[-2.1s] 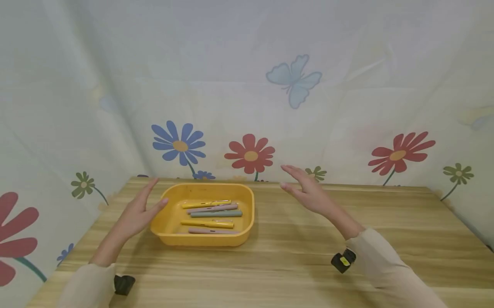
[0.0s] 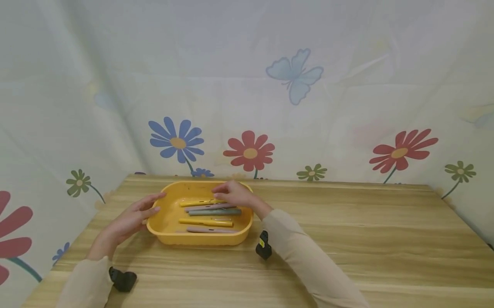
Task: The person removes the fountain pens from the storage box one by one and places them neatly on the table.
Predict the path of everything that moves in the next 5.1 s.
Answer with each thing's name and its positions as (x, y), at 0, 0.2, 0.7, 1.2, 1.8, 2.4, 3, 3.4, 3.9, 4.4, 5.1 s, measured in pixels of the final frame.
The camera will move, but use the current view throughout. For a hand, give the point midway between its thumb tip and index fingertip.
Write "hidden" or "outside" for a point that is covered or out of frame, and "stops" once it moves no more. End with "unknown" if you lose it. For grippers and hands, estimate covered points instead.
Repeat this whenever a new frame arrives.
yellow fountain pen: (205, 203) (205, 203) (205, 203) (206, 205) (208, 203) (215, 189) (238, 181) (252, 179) (269, 179) (282, 186) (287, 192)
right hand: (210, 193) (210, 196) (209, 201) (216, 204) (218, 203) (224, 189) (245, 181) (259, 179) (274, 180) (287, 186) (291, 190)

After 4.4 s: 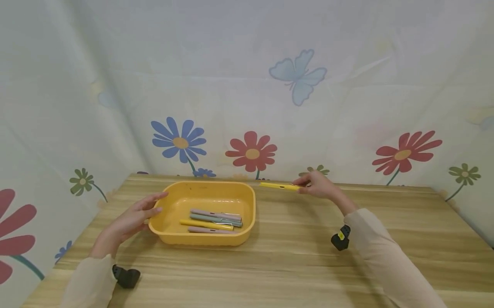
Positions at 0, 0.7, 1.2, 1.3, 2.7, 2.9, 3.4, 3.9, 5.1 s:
right hand: (289, 186) (293, 191) (291, 192) (291, 192) (288, 194) (290, 193) (295, 186) (286, 183) (235, 193)

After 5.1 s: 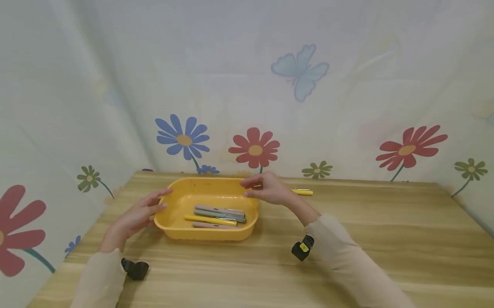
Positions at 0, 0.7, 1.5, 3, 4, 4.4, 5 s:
pale pink fountain pen: (220, 210) (220, 210) (219, 211) (223, 198) (256, 185) (274, 184) (290, 189)
right hand: (238, 189) (221, 198) (217, 206) (228, 195) (262, 184) (278, 184) (294, 189)

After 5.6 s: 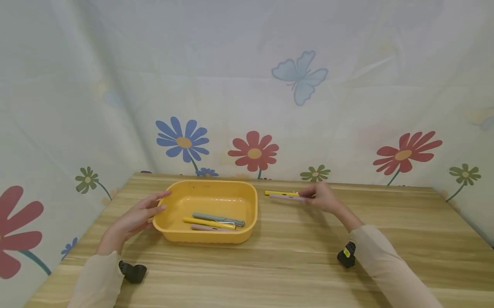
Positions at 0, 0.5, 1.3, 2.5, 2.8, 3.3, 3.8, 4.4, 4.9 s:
right hand: (296, 197) (292, 199) (290, 201) (286, 183) (272, 185) (242, 198) (225, 207) (219, 212) (218, 212)

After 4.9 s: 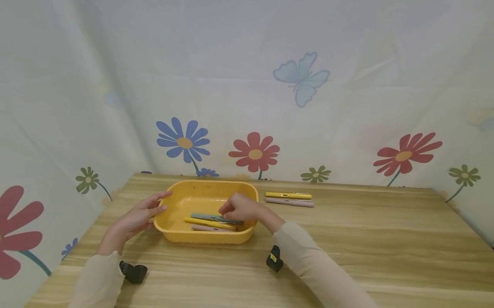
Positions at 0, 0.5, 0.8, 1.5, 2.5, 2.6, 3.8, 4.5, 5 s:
teal fountain pen: (218, 219) (217, 218) (219, 218) (221, 214) (237, 206) (241, 203) (287, 194) (291, 202) (290, 207)
right hand: (218, 213) (224, 216) (229, 214) (229, 212) (243, 201) (248, 200) (292, 192) (296, 200) (293, 205)

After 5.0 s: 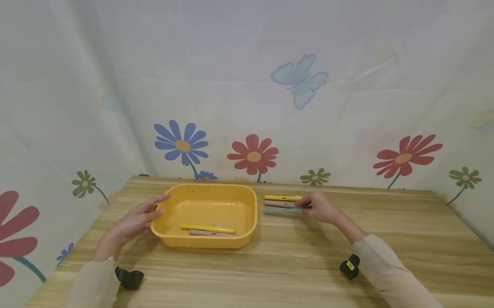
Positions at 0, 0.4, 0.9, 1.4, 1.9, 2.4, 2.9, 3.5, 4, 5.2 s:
right hand: (292, 207) (291, 210) (290, 212) (293, 213) (291, 213) (292, 210) (289, 200) (263, 198) (233, 211) (208, 224)

